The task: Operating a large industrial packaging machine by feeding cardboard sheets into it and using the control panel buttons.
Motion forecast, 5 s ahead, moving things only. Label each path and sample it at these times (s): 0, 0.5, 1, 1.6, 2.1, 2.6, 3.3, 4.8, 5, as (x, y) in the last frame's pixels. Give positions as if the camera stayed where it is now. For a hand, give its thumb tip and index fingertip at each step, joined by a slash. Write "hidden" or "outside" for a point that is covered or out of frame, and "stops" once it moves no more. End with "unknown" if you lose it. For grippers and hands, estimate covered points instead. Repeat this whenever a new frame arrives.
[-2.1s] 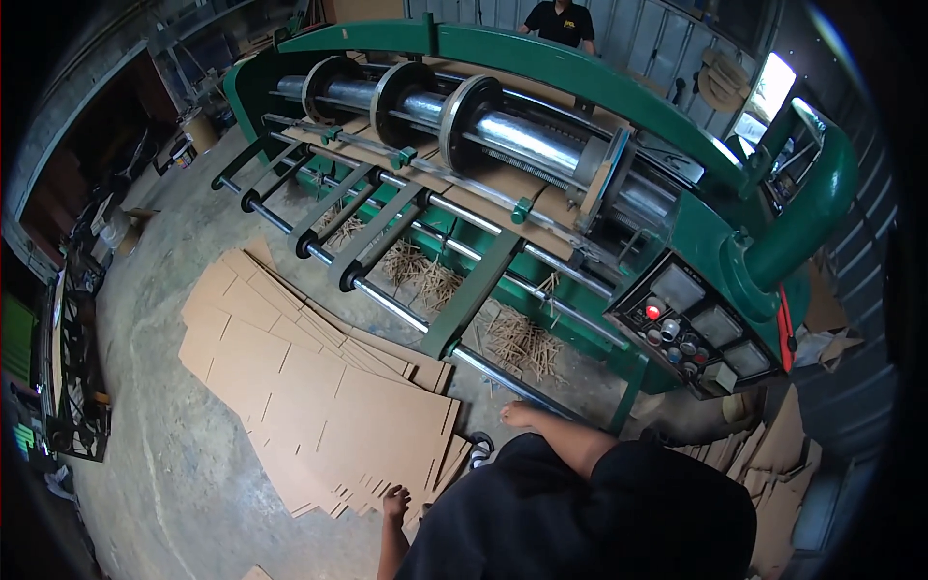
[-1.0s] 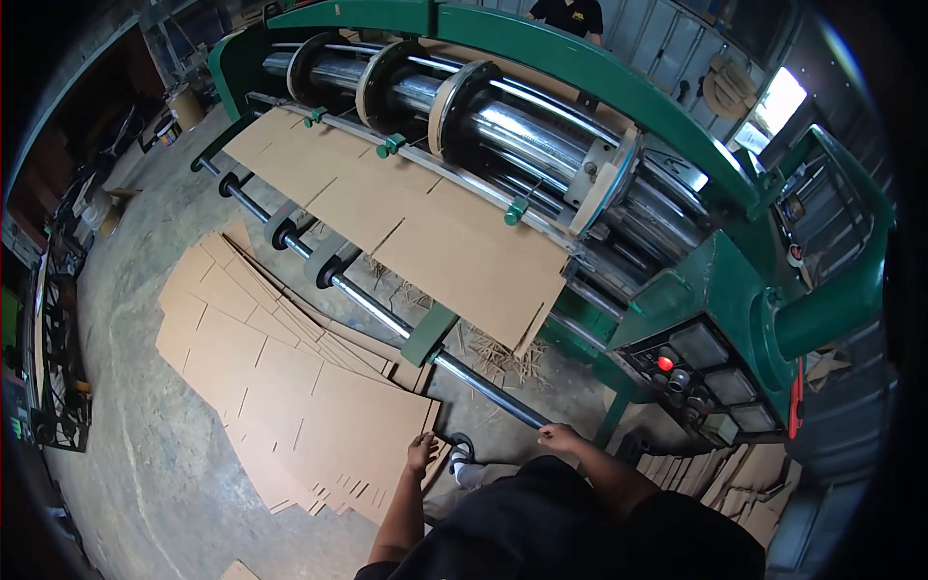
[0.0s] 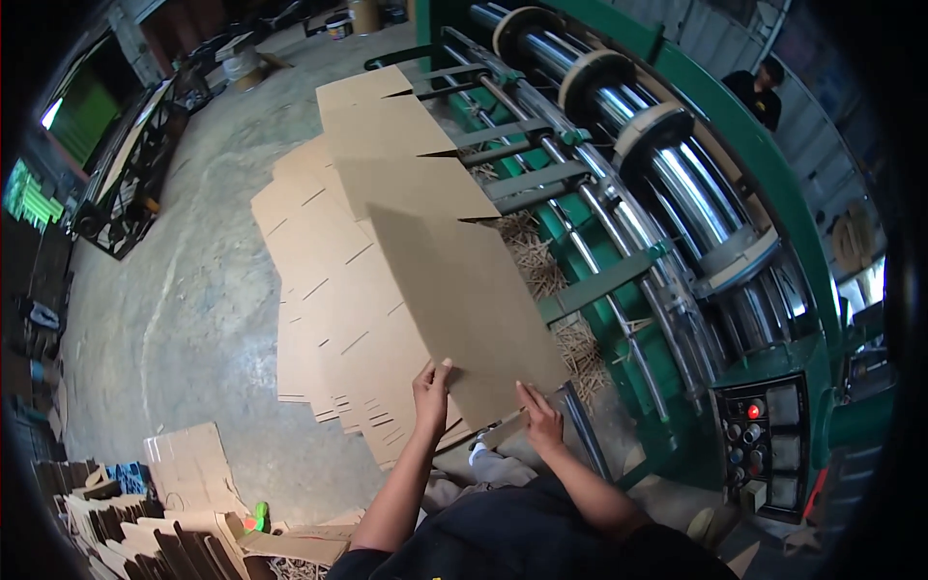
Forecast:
slotted cardboard sheet: (420, 232) (372, 239) (334, 291) stops
slotted cardboard sheet: hidden hidden hidden hidden hidden (603, 187) (603, 187) (405, 258) (413, 277)
left hand: (448, 365)/(450, 357) (389, 413)/(373, 401) (383, 456)/(375, 447) (391, 441)/(386, 438) (391, 435)/(389, 431) (371, 438)/(369, 434) (419, 415)/(420, 407) (398, 347)/(406, 352) (380, 371)/(354, 355)
right hand: (526, 412)/(524, 386) (502, 406)/(501, 396) (491, 446)/(491, 441) (579, 441)/(610, 419) (678, 466)/(720, 480) (665, 444)/(709, 451) (691, 465)/(728, 471) (501, 432)/(498, 410) (502, 413)/(506, 399)

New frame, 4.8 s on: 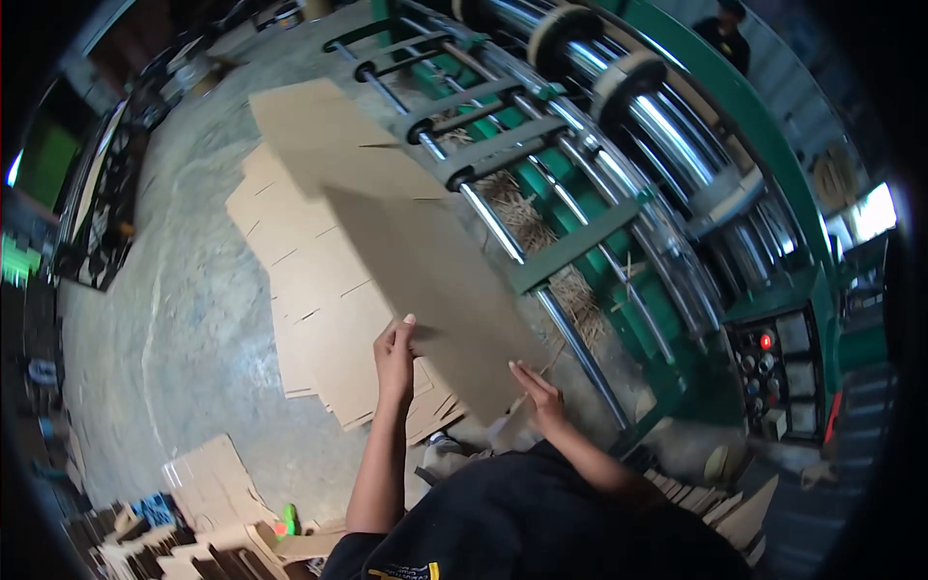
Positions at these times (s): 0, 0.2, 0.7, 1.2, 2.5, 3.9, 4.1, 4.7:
slotted cardboard sheet: (399, 232) (409, 250) (340, 277) stops
slotted cardboard sheet: hidden hidden hidden hidden (563, 125) (563, 125) (479, 188) (453, 206)
left hand: (408, 323)/(417, 327) (393, 351)/(363, 339) (384, 430)/(378, 420) (427, 464)/(423, 465) (443, 411)/(441, 408) (521, 326)/(507, 330) (514, 323)/(504, 324) (422, 349)/(421, 329)
right hand: (522, 393)/(515, 371) (520, 373)/(522, 359) (490, 407)/(492, 404) (559, 408)/(559, 407) (571, 380)/(570, 375) (611, 394)/(613, 375) (598, 385)/(603, 355) (542, 380)/(543, 358)

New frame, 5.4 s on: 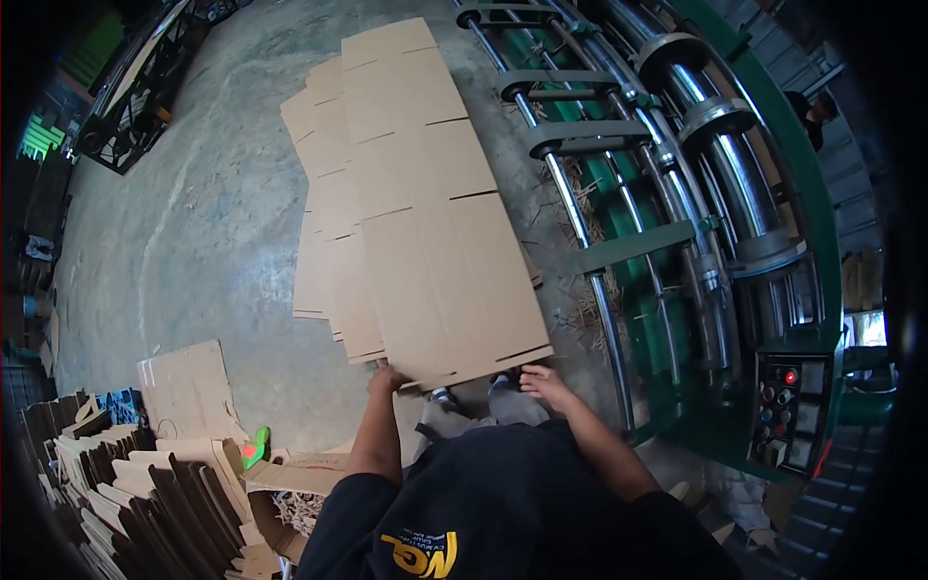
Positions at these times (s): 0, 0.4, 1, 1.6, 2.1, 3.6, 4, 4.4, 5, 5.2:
slotted cardboard sheet: (423, 196) (432, 216) (432, 216) (432, 216) (432, 216) (432, 216) (432, 216) hidden hidden hidden
slotted cardboard sheet: hidden hidden hidden (755, 189) (755, 189) (542, 182) (516, 196) (446, 205) (408, 207) (408, 207)
left hand: (406, 369)/(390, 357) (433, 398)/(428, 395) (430, 327)/(426, 321) (451, 366)/(446, 360) (490, 330)/(484, 325) (542, 290)/(538, 289) (476, 315)/(443, 302) (427, 351)/(418, 331) (446, 408)/(440, 405) (437, 368)/(431, 364)
right hand: (525, 377)/(524, 369) (672, 403)/(705, 401) (735, 412)/(768, 415) (739, 417)/(767, 420) (738, 416)/(764, 411) (620, 362)/(626, 331) (594, 348)/(602, 333) (533, 376)/(530, 375) (587, 406)/(585, 407) (591, 388)/(588, 387)

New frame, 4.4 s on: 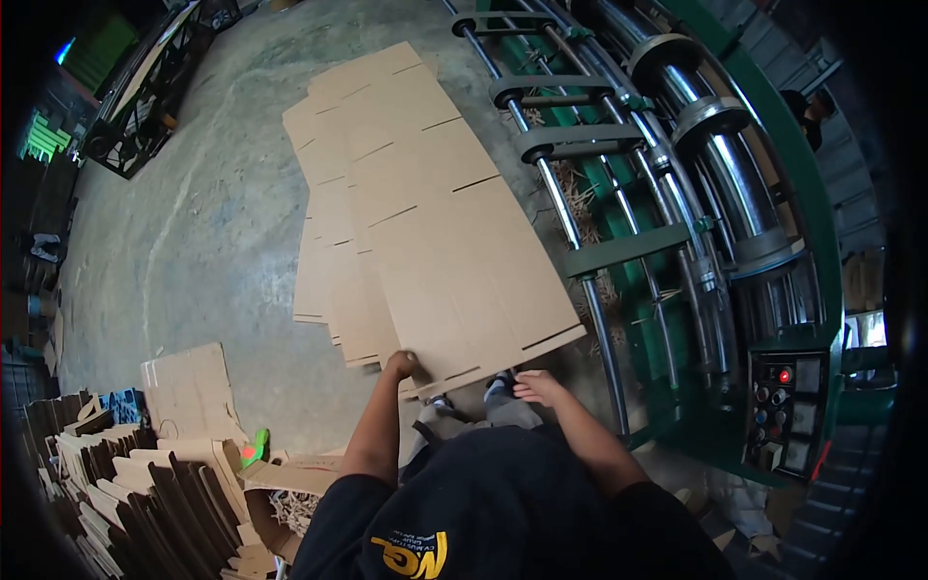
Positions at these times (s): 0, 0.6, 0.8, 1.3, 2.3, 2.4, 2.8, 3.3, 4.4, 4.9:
slotted cardboard sheet: (428, 210) (392, 214) (392, 214) (392, 214) (392, 214) (392, 214) (392, 214) (392, 214) hidden hidden
slotted cardboard sheet: hidden hidden hidden hidden (737, 169) (737, 169) (737, 169) (610, 158) (438, 200) (393, 213)
left hand: (411, 354)/(402, 335) (434, 411)/(429, 408) (423, 371)/(417, 368) (445, 382)/(441, 378) (458, 370)/(454, 365) (463, 371)/(459, 367) (495, 351)/(492, 350) (559, 301)/(551, 301) (415, 347)/(396, 332) (413, 404)/(405, 397)
right hand: (517, 375)/(514, 375) (576, 404)/(575, 405) (579, 386)/(576, 385) (582, 377)/(581, 376) (591, 386)/(589, 386) (594, 390)/(592, 390) (612, 396)/(609, 394) (628, 376)/(638, 353) (531, 356)/(524, 356) (562, 397)/(560, 396)

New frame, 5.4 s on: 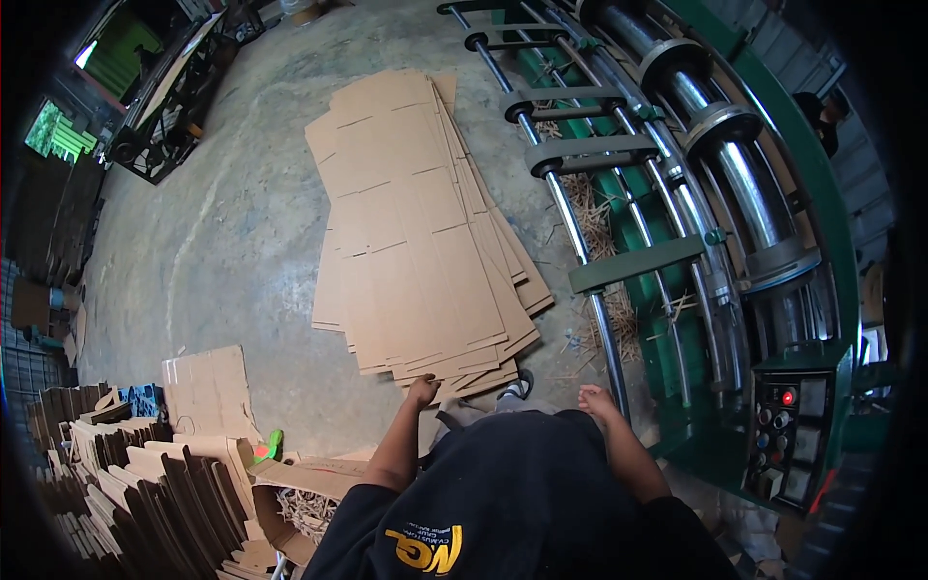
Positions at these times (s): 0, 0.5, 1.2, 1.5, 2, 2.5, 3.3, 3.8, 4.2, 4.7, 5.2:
slotted cardboard sheet: hidden hidden (675, 150) (675, 150) (675, 150) (579, 164) (505, 181) (407, 219) stops
left hand: (438, 383)/(432, 376) (451, 396)/(446, 391) (456, 373)/(452, 367) (471, 367)/(469, 363) (519, 347)/(518, 345) (561, 312)/(553, 313) (455, 316)/(437, 307) (401, 365)/(385, 356) (428, 412)/(422, 409) (443, 375)/(438, 370) (479, 376)/(476, 372)
right hand: (583, 391)/(580, 387) (600, 388)/(598, 386) (592, 397)/(591, 396) (598, 399)/(596, 397) (625, 401)/(623, 395) (633, 395)/(641, 374) (574, 345)/(579, 334) (516, 381)/(515, 379) (582, 401)/(580, 400) (593, 381)/(590, 378) (617, 398)/(614, 398)

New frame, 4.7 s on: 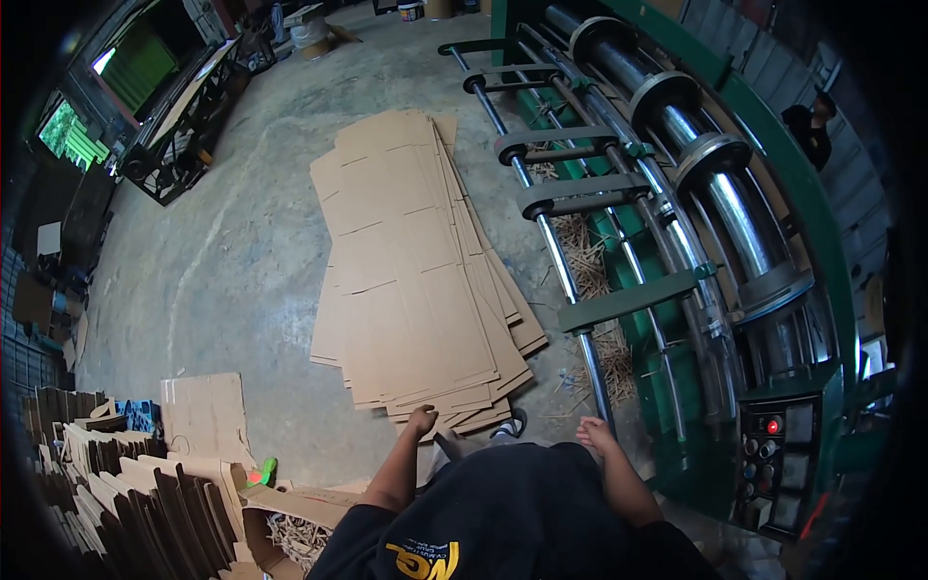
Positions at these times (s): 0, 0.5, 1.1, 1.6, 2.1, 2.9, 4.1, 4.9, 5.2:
slotted cardboard sheet: hidden hidden (654, 188) (654, 188) (654, 188) (515, 205) (407, 256) stops
left hand: (437, 412)/(433, 408) (471, 415)/(469, 411) (472, 405)/(469, 402) (478, 403)/(476, 400) (510, 384)/(512, 385) (524, 343)/(527, 345) (422, 422)/(418, 418) (441, 400)/(437, 398) (478, 408)/(477, 409)
right hand: (584, 422)/(581, 420) (608, 439)/(605, 439) (605, 428)/(601, 426) (609, 432)/(605, 430) (622, 434)/(618, 432) (600, 397)/(601, 368) (562, 428)/(560, 427) (592, 408)/(588, 407) (609, 426)/(604, 423)

